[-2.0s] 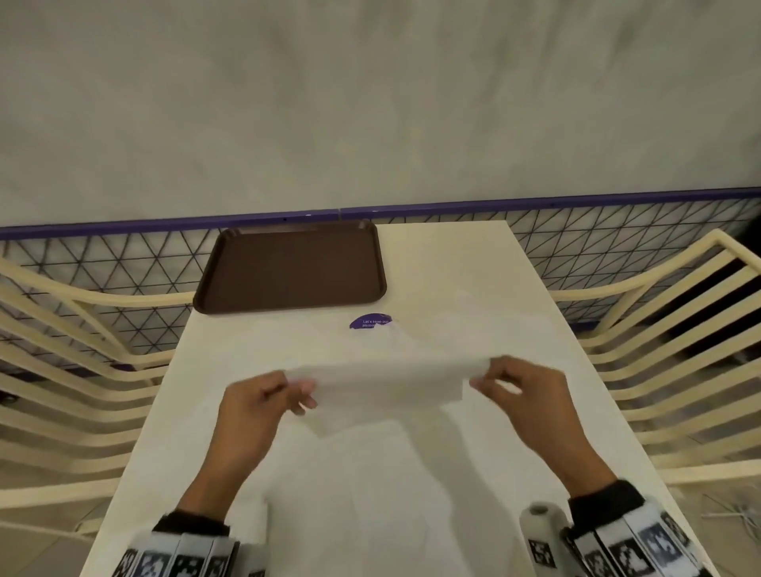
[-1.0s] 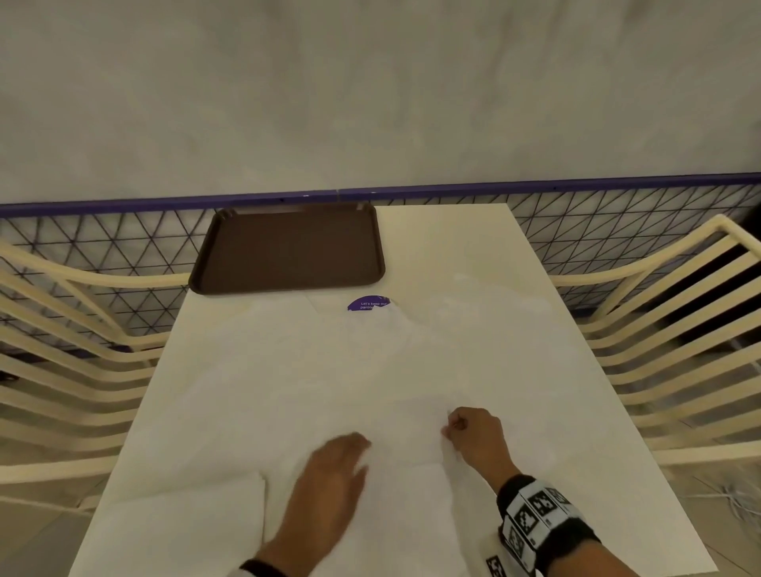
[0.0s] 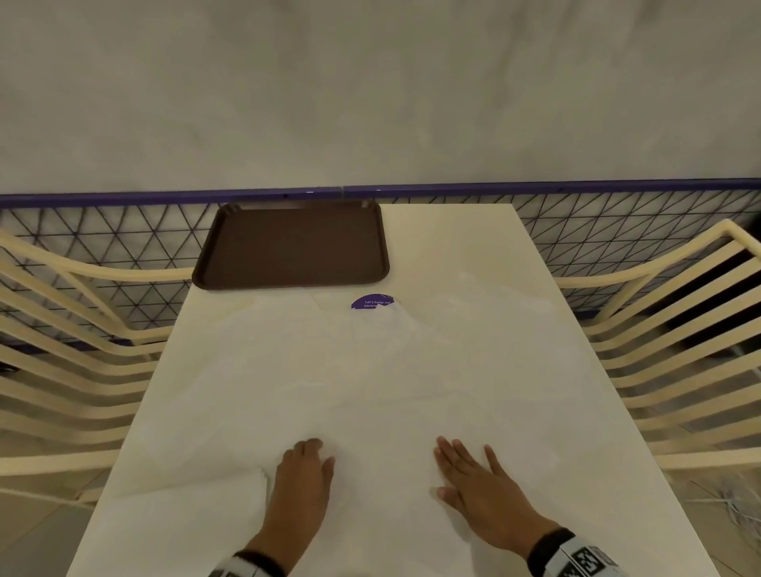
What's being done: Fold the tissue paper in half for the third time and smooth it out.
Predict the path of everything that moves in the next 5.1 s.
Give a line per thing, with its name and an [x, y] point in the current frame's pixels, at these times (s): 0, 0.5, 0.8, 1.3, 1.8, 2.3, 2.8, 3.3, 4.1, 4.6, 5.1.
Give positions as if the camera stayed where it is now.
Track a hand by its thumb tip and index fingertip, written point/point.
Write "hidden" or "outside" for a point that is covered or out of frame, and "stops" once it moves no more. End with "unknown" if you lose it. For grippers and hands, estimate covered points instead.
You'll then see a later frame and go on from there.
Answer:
white tissue paper: [386, 438] [398, 435] [393, 438] [303, 435] [156, 532] [152, 543] [162, 521] stops
white tissue paper: hidden hidden hidden hidden hidden hidden [338, 392] [353, 380] [364, 375] [373, 404] [372, 447]
left hand: [330, 446]/[325, 450] [347, 436]/[335, 440] [351, 442]/[324, 431] [267, 421]/[270, 416] [95, 520]/[94, 532] [111, 538]/[91, 530] [292, 394]/[291, 383] [321, 355]/[324, 357] [311, 331]/[302, 338] [312, 439]/[323, 430] [319, 436]/[310, 454]
right hand: [439, 485]/[446, 493] [428, 478]/[433, 445] [441, 473]/[429, 442] [340, 428]/[342, 419] [253, 484]/[264, 477] [255, 481]/[263, 460] [422, 445]/[415, 445] [428, 450]/[418, 451] [429, 321]/[428, 324] [453, 415]/[447, 412] [436, 428]/[438, 430]

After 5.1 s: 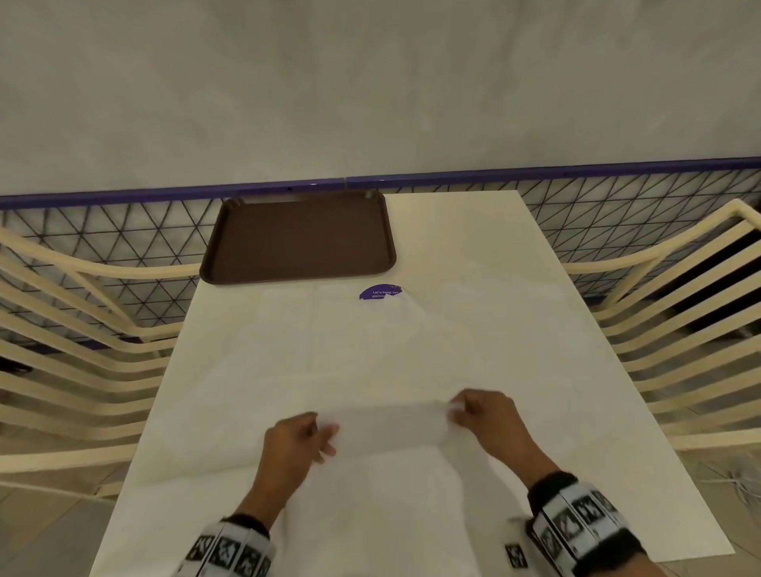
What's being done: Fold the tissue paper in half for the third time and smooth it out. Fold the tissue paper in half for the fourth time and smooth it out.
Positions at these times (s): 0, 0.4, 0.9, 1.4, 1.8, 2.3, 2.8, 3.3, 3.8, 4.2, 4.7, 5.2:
white tissue paper: [386, 434] [388, 412] [384, 412] [384, 412] [391, 407] [353, 399] [198, 481] [200, 523] [175, 515] stops
white tissue paper: hidden hidden hidden hidden hidden hidden hidden hidden hidden [436, 441] [436, 441] [456, 419]
left hand: [334, 425]/[326, 443] [349, 417]/[350, 397] [378, 468]/[369, 423] [358, 487]/[346, 451] [372, 410]/[364, 373] [324, 391]/[315, 390] [132, 474]/[118, 504] [147, 516]/[124, 527] [297, 446]/[296, 427] [430, 401]/[427, 373] [457, 386]/[475, 370] [484, 362]/[476, 359]
right hand: [450, 415]/[452, 416] [438, 391]/[433, 373] [385, 459]/[390, 446] [444, 457]/[447, 423] [437, 452]/[426, 426] [393, 384]/[395, 386] [262, 461]/[280, 466] [261, 493]/[283, 493] [442, 429]/[437, 434] [475, 440]/[470, 445] [475, 439]/[469, 443] [476, 394]/[486, 362]

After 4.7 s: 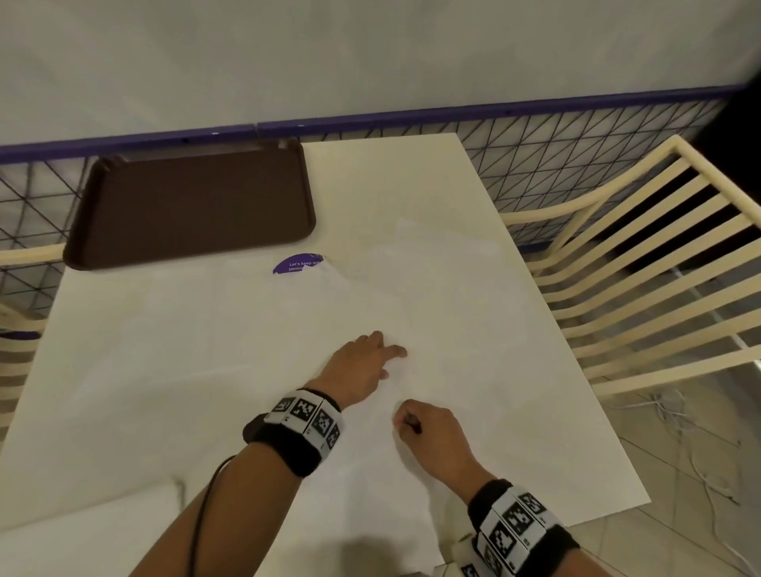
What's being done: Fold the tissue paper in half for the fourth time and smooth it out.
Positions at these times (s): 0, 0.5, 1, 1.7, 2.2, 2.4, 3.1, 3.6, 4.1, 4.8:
white tissue paper: [369, 422] [379, 406] [370, 359] [298, 391] [304, 492] [298, 434] [287, 440] [287, 440] [294, 424] [87, 524]
left hand: [384, 367]/[404, 346] [406, 343]/[397, 340] [350, 308]/[337, 307] [208, 399]/[214, 381] [223, 492]/[239, 479] [240, 431]/[225, 438] [246, 528]/[261, 450] [284, 423]/[282, 367] [276, 422]/[278, 416] outside
right hand: [402, 424]/[395, 430] [399, 379]/[411, 341] [347, 317]/[346, 296] [380, 360]/[378, 351] [384, 452]/[367, 443] [366, 407]/[372, 407] [326, 501]/[333, 436] [364, 470]/[349, 424] [312, 432]/[293, 393] [134, 515]/[151, 524]

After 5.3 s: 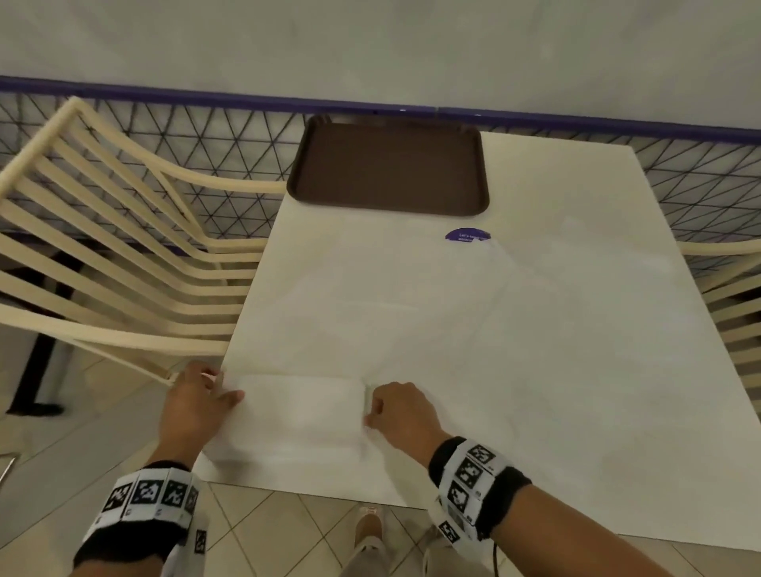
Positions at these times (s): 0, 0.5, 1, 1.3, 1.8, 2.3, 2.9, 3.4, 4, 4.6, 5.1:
white tissue paper: [291, 415] [348, 403] stops
white tissue paper: hidden hidden [520, 416] [526, 408] [543, 322] [526, 363] [491, 335] [480, 366] [477, 350] [477, 350] [489, 351]
left hand: [241, 391]/[217, 376] [420, 346]/[420, 335] [533, 379]/[528, 358] [530, 362]/[533, 364] [570, 293]/[554, 257] [464, 307]/[467, 307] [424, 387]/[444, 376] [423, 350]/[428, 354] [472, 385]/[470, 356] [426, 352]/[416, 341] [451, 333]/[447, 335]
right hand: [362, 414]/[378, 420] [567, 400]/[560, 403] [568, 404]/[563, 406] [563, 400]/[558, 396] [549, 308]/[543, 284] [585, 303]/[594, 302] [566, 390]/[570, 387] [546, 358]/[556, 361] [484, 389]/[476, 358] [547, 399]/[523, 362] [524, 393]/[523, 360]

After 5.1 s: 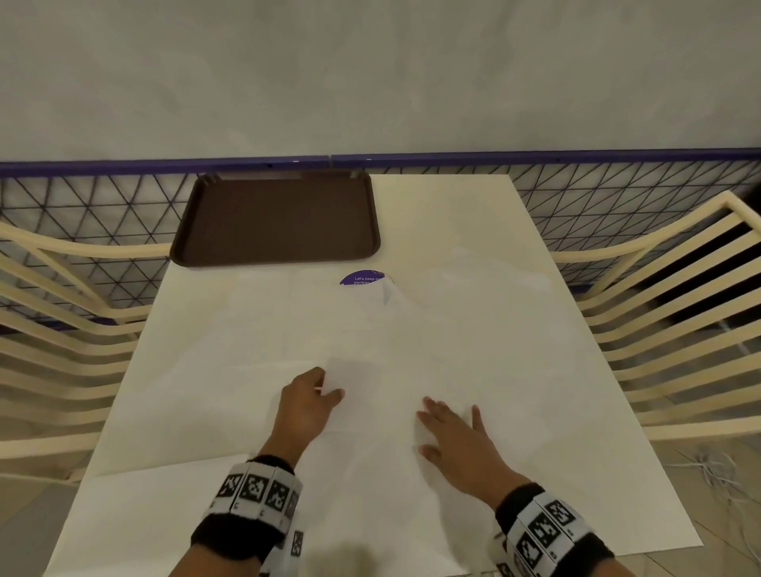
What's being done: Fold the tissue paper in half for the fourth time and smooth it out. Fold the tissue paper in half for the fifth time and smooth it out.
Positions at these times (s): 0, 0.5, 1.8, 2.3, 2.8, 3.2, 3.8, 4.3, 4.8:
white tissue paper: [380, 399] [280, 426] [137, 510] stops
white tissue paper: hidden hidden hidden [413, 365] [419, 360] [433, 356] [377, 371] [372, 360] [371, 442]
left hand: [341, 387]/[336, 389] [224, 418]/[215, 399] [244, 415]/[246, 398] [370, 375]/[350, 361] [365, 379]/[355, 367] [375, 363]/[364, 331] [325, 307]/[334, 302] [291, 385]/[308, 366] [299, 443]/[312, 441]
right hand: [415, 438]/[418, 400] [331, 421]/[342, 411] [435, 421]/[430, 424] [447, 428]/[443, 432] [447, 431]/[444, 436] [450, 423]/[437, 419] [414, 343]/[424, 342] [449, 367]/[441, 355] [433, 437]/[430, 438]

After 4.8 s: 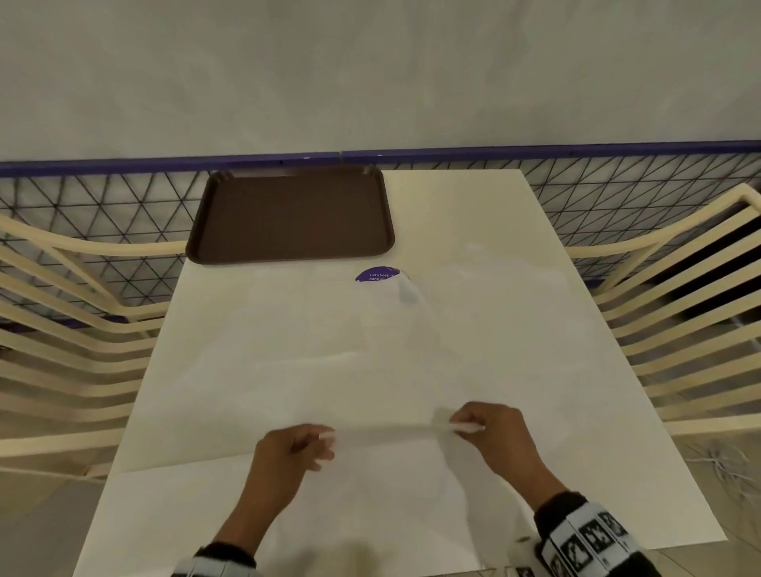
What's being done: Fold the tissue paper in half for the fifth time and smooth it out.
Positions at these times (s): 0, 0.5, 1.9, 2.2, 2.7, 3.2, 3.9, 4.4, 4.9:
white tissue paper: [392, 438] [390, 394] [396, 397] [399, 392] [374, 383] [197, 464] [178, 511] [145, 490] hidden
left hand: [322, 439]/[336, 436] [377, 423]/[379, 392] [350, 438]/[341, 411] [368, 397]/[359, 353] [362, 377]/[363, 380] [126, 452]/[113, 484] [132, 512]/[107, 496] [313, 382]/[315, 369] [463, 306]/[443, 288]
right hand: [455, 433]/[452, 433] [440, 390]/[463, 389] [460, 434]/[449, 412] [460, 435]/[449, 400] [387, 382]/[382, 376] [266, 434]/[280, 430] [273, 474]/[289, 473] [477, 402]/[481, 419] [480, 408]/[484, 420]

